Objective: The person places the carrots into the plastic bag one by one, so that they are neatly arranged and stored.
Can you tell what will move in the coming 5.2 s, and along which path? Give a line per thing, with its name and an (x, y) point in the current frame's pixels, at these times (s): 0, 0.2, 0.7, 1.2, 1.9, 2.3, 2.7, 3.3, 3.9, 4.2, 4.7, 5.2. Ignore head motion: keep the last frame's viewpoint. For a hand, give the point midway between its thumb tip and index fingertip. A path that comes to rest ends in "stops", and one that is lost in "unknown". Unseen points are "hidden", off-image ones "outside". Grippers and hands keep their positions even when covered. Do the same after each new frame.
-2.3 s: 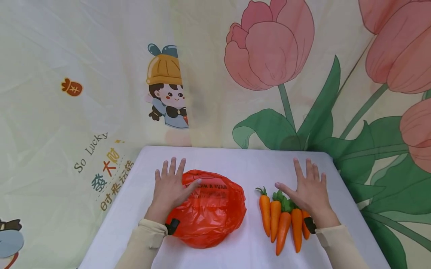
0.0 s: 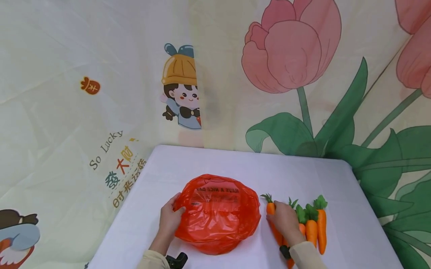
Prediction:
orange carrot with green leaves: (273, 219) (272, 218) (267, 202) (243, 191) (207, 209) (204, 212) (201, 211) stops
right hand: (259, 208) (257, 206) (253, 188) (235, 181) (198, 198) (195, 199) (196, 200) (195, 205) (226, 204) (251, 193) (275, 199) (278, 213)

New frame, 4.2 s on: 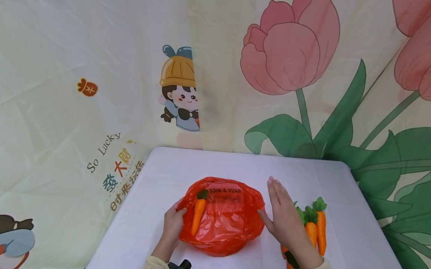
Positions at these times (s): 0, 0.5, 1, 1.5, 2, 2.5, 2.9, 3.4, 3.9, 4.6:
orange carrot with green leaves: (287, 230) (287, 230) (287, 230) (286, 231) (282, 229) (276, 222) (269, 217) (245, 211) (223, 202) (212, 215)
right hand: (251, 195) (275, 201) (277, 215) (275, 221) (268, 221) (263, 211) (256, 202) (237, 196) (219, 191) (206, 203)

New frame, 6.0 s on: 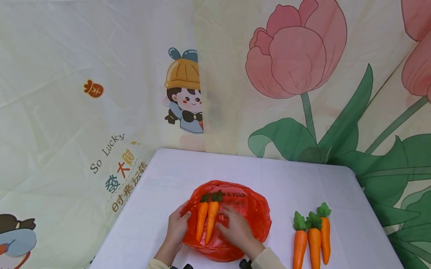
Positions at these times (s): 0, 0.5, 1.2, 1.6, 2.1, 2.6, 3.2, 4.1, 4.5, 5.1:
reddish-orange carrot with green leaves: (299, 247) (299, 247) (299, 247) (299, 247) (299, 247) (299, 247) (301, 251) (293, 247) (284, 241) (255, 230)
right hand: (205, 216) (225, 215) (278, 197) (281, 211) (282, 223) (283, 229) (285, 236) (275, 229) (268, 218) (241, 206)

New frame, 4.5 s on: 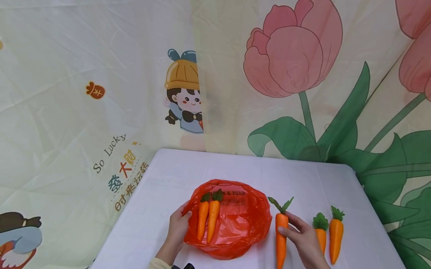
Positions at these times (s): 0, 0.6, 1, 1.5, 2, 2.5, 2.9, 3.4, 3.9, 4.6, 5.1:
reddish-orange carrot with green leaves: (281, 236) (253, 225) (235, 215) (224, 217) stops
right hand: (267, 215) (240, 204) (226, 197) (217, 201) (215, 204) (217, 204) (217, 204) (238, 204) (286, 199) (302, 217) (303, 236)

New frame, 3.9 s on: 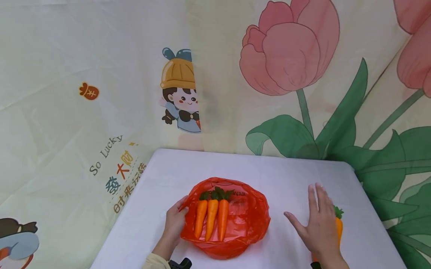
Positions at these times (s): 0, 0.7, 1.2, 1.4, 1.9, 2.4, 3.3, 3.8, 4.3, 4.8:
orange carrot with green leaves: (317, 245) (317, 245) (316, 245) (314, 245) (306, 246) (286, 239) (248, 217) (229, 208) (225, 218) (230, 219)
right hand: (284, 198) (301, 216) (301, 235) (302, 239) (290, 238) (269, 223) (239, 200) (223, 194) (218, 204) (221, 205)

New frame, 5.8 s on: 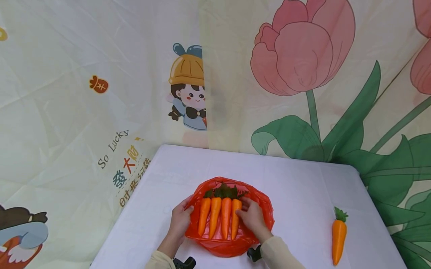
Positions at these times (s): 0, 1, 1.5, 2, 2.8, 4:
orange carrot with green leaves: (339, 239) (339, 239) (339, 239) (339, 239) (338, 238) (317, 223)
right hand: (227, 201) (247, 203) (291, 216) (333, 221) (327, 231) (300, 214)

